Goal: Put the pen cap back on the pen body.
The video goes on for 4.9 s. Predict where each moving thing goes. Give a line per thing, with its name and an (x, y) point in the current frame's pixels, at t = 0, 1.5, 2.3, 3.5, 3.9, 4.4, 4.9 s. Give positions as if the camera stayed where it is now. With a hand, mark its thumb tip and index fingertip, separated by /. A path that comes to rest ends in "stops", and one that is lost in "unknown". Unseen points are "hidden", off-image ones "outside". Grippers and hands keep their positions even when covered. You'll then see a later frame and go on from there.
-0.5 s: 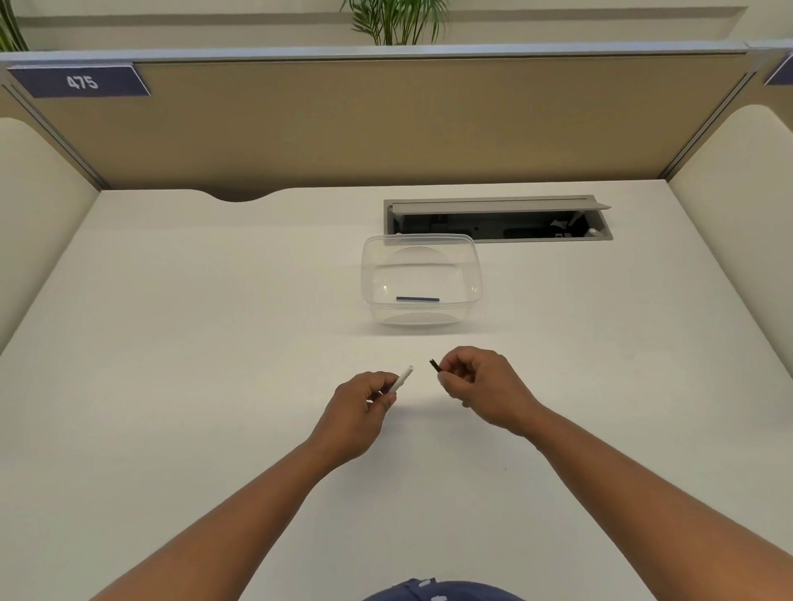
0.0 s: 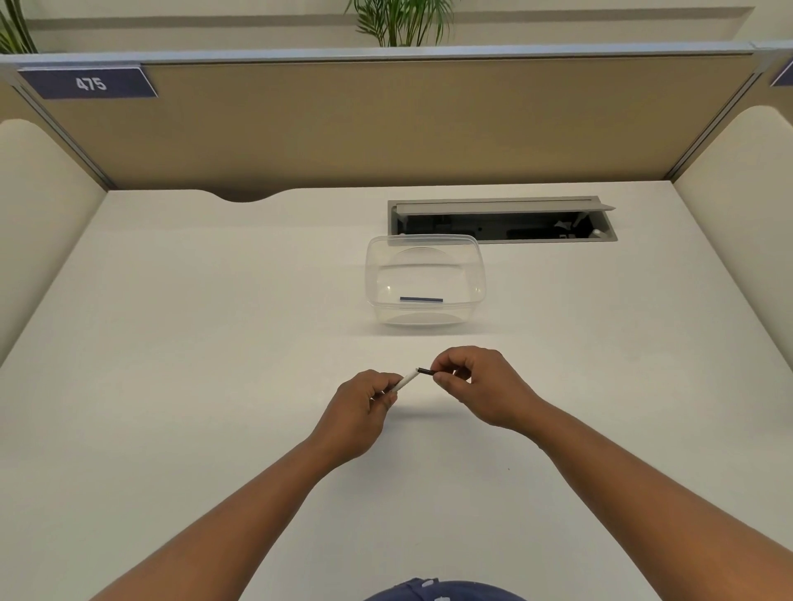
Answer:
white pen body: (401, 383) (411, 387) (415, 393) (418, 389) (422, 396) (422, 397) (427, 389)
black pen cap: (426, 371) (436, 384) hidden hidden hidden hidden hidden
left hand: (390, 393)/(403, 387) (383, 391)/(403, 390) (400, 389)/(399, 400) (407, 386)/(409, 410) (408, 389)/(395, 407) (409, 392)/(407, 414) (415, 388)/(419, 407)
right hand: (437, 375)/(434, 381) (437, 376)/(433, 385) (439, 388)/(441, 411) (441, 382)/(447, 391) (440, 384)/(447, 409) (441, 382)/(447, 410) (447, 376)/(456, 399)

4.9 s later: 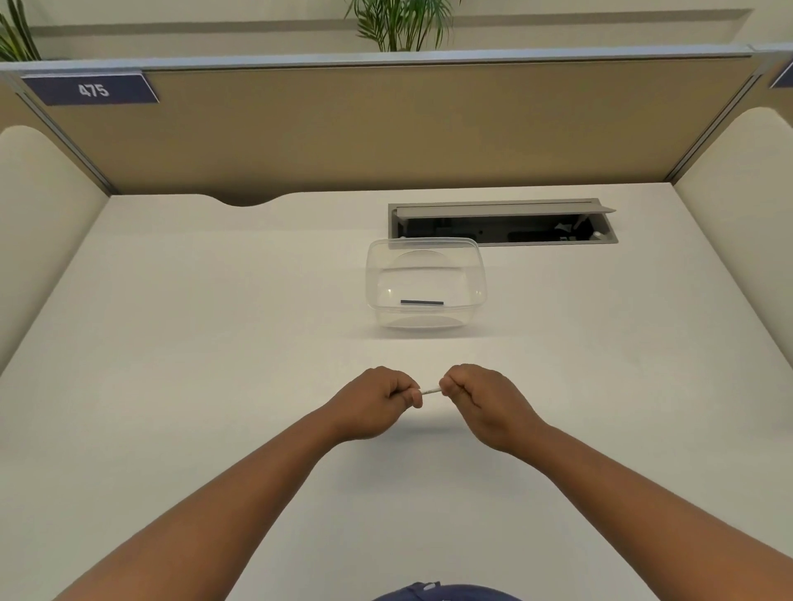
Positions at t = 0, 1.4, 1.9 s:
left hand: (416, 391)/(419, 410) (421, 404)/(416, 408) (381, 382)/(394, 382)
right hand: (448, 379)/(456, 402) (442, 393)/(441, 410) (468, 383)/(462, 384)

